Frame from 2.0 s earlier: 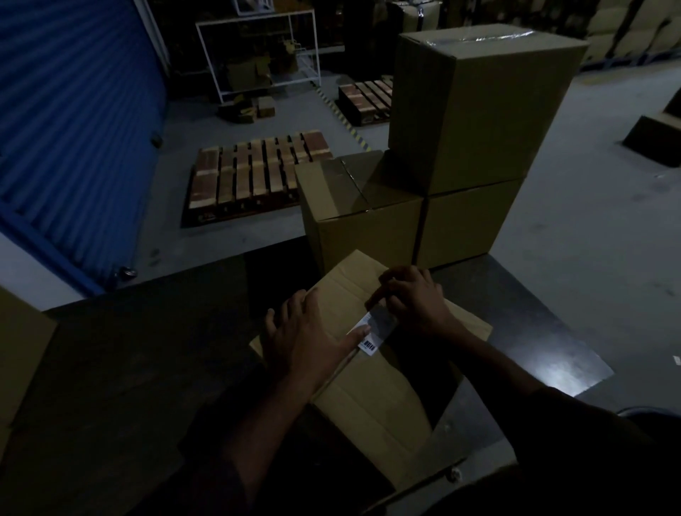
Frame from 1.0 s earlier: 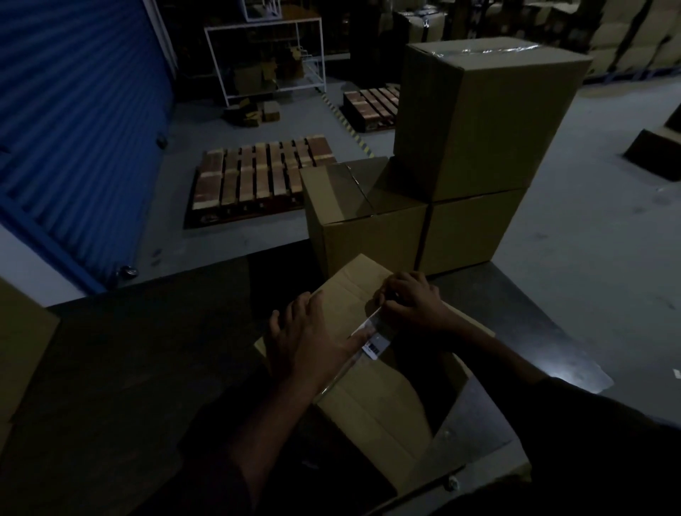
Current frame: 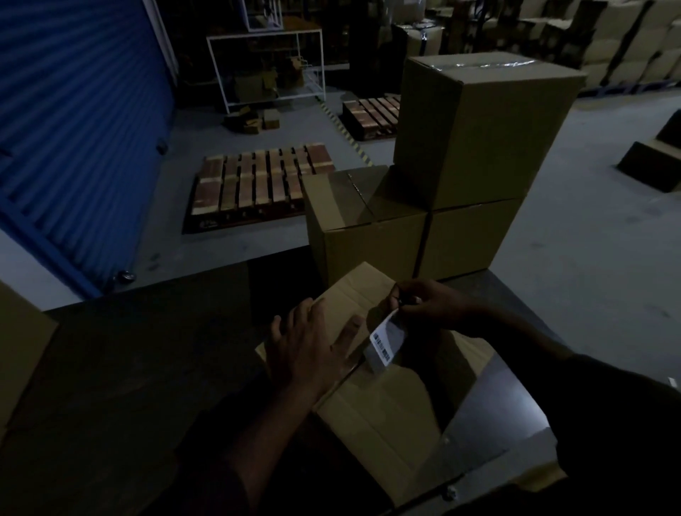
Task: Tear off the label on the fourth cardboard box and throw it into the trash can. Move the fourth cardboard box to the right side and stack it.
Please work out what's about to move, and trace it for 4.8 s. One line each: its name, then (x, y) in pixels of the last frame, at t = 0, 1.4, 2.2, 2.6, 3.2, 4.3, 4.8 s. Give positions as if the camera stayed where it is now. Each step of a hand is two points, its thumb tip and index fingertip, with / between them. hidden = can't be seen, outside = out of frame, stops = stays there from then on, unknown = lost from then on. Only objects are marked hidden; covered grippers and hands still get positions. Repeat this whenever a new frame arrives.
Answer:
taped brown cardboard box: (375, 383) (348, 367) (348, 367) (348, 367) (373, 380) (275, 377) (310, 291)
white barcode label: (387, 339) (605, 417) outside hidden hidden hidden hidden
left hand: (355, 312)/(323, 295) (558, 400)/(554, 362) outside/(674, 455) (601, 389)/(583, 354) (369, 351)/(364, 335) (181, 342)/(183, 347) unknown
right hand: (398, 306)/(397, 306) (609, 434)/(609, 441) outside (588, 394)/(586, 402) (380, 365)/(373, 328) (336, 350)/(349, 305) unknown

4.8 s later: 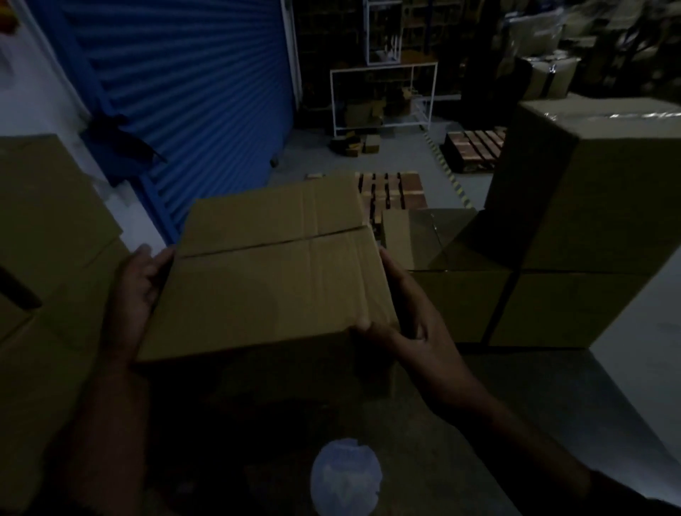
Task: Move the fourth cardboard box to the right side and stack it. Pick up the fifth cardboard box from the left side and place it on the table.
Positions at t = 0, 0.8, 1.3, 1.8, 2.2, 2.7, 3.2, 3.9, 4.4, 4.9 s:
taped brown cardboard box: (361, 336) (465, 191) (478, 181) (482, 179) (427, 220) stops
taped brown cardboard box: hidden hidden hidden hidden hidden outside outside outside outside (77, 409)
white barcode label: hidden hidden hidden hidden hidden outside outside outside outside (33, 327)

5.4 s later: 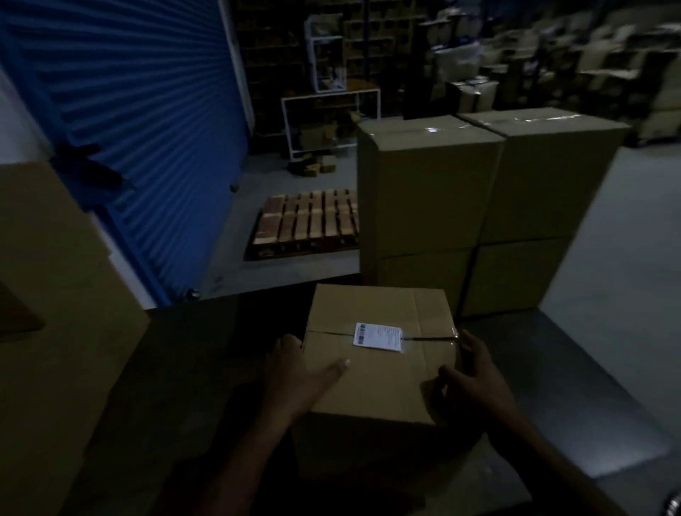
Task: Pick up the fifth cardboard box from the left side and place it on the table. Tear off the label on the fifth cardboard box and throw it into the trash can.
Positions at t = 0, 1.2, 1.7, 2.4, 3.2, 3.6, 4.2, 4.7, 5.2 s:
taped brown cardboard box: (378, 378) (404, 385) (403, 384) (404, 384) (404, 386) (404, 386) (400, 386) (398, 397) (396, 388)
white barcode label: (378, 336) (388, 341) (388, 341) (388, 341) (388, 341) (388, 341) (393, 346) (393, 355) (390, 354)
left hand: (348, 356)/(304, 341) (390, 347)/(348, 304) (388, 350)/(345, 302) (392, 346)/(348, 302) (389, 349)/(346, 303) (385, 346)/(336, 302) (376, 369)/(322, 329) (383, 386)/(314, 354) (392, 339)/(344, 302)
right hand: (440, 364)/(462, 323) (409, 353)/(411, 335) (396, 342)/(392, 333) (383, 341)/(379, 328) (414, 352)/(413, 343) (427, 348)/(430, 336) (412, 325)/(419, 303) (421, 343)/(421, 329) (411, 344)/(409, 333)

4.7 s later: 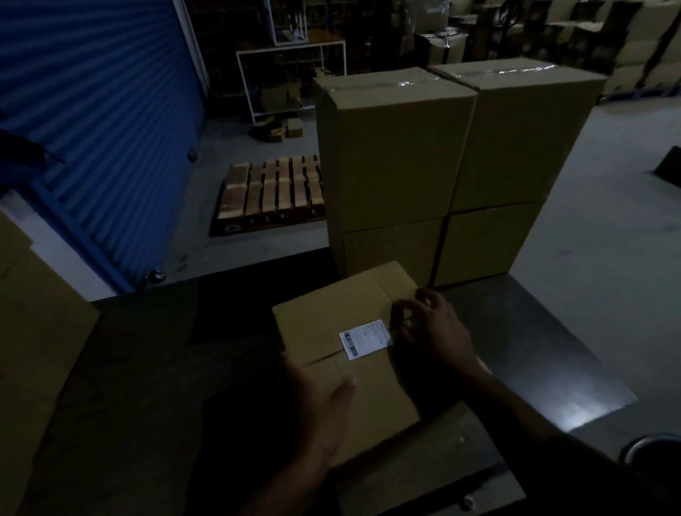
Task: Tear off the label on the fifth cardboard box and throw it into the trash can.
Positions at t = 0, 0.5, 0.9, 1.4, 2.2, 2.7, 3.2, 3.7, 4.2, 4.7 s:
left hand: (355, 372)/(280, 342) (363, 323)/(311, 284) (371, 332)/(332, 299) (368, 334)/(333, 303) (368, 334)/(333, 304) (368, 334)/(333, 305) (359, 330)/(298, 280) (378, 337)/(314, 282) (374, 341)/(318, 285) (372, 340)/(318, 287)
right hand: (394, 324)/(394, 309) (383, 326)/(381, 313) (380, 328)/(379, 326) (381, 327)/(378, 322) (384, 325)/(378, 314) (386, 333)/(386, 333) (406, 349)/(404, 329) (386, 329)/(382, 318) stops

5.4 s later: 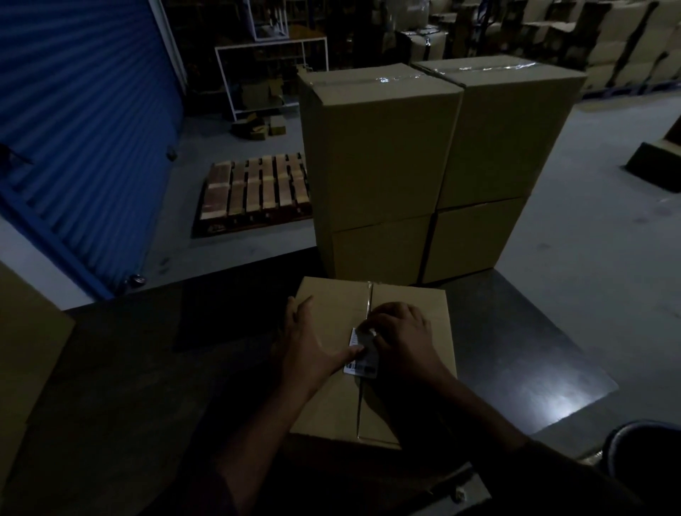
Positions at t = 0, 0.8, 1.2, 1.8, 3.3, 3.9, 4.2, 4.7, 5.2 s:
taped brown cardboard box: (370, 378) (371, 378) (371, 377) (366, 379) (375, 388) (375, 388) (374, 388) (354, 383) (356, 385)
left hand: (364, 340)/(309, 291) (364, 341)/(308, 291) (363, 342)/(308, 290) (315, 325)/(287, 298) (371, 341)/(327, 297) (371, 342)/(325, 295) (370, 339)/(326, 294) (342, 336)/(289, 314) (369, 345)/(322, 294)
right hand: (370, 328)/(362, 322) (371, 330)/(366, 325) (373, 347)/(373, 328) (415, 354)/(418, 333) (387, 343)/(382, 333) (391, 350)/(388, 338) (416, 369)/(418, 362) (389, 333)/(382, 326) (384, 343)/(389, 332)

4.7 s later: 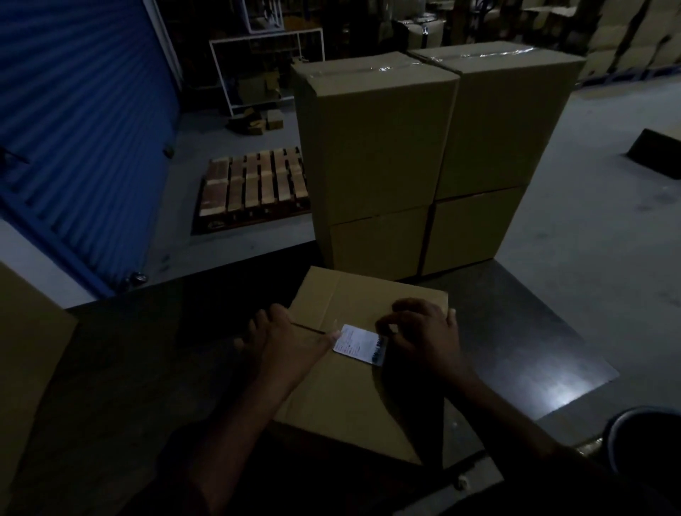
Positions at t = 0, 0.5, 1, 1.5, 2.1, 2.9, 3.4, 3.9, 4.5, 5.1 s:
white barcode label: (360, 345) (361, 345) (362, 346) (351, 350) (351, 354) (351, 354) (351, 354) (351, 353) (341, 353) (345, 354)
left hand: (341, 328)/(288, 307) (368, 337)/(320, 287) (367, 336)/(320, 288) (332, 338)/(288, 311) (324, 320)/(311, 305) (313, 321)/(310, 305) (322, 320)/(311, 304) (322, 320)/(310, 304) (308, 318)/(307, 310) (298, 326)/(308, 307)
right hand: (388, 324)/(380, 317) (383, 335)/(388, 323) (389, 352)/(400, 330) (381, 336)/(374, 316) (370, 350)/(372, 328) (371, 336)/(373, 318) (373, 339)/(374, 330) (374, 326)/(375, 331) (355, 327)/(369, 336) (363, 338)/(366, 314)

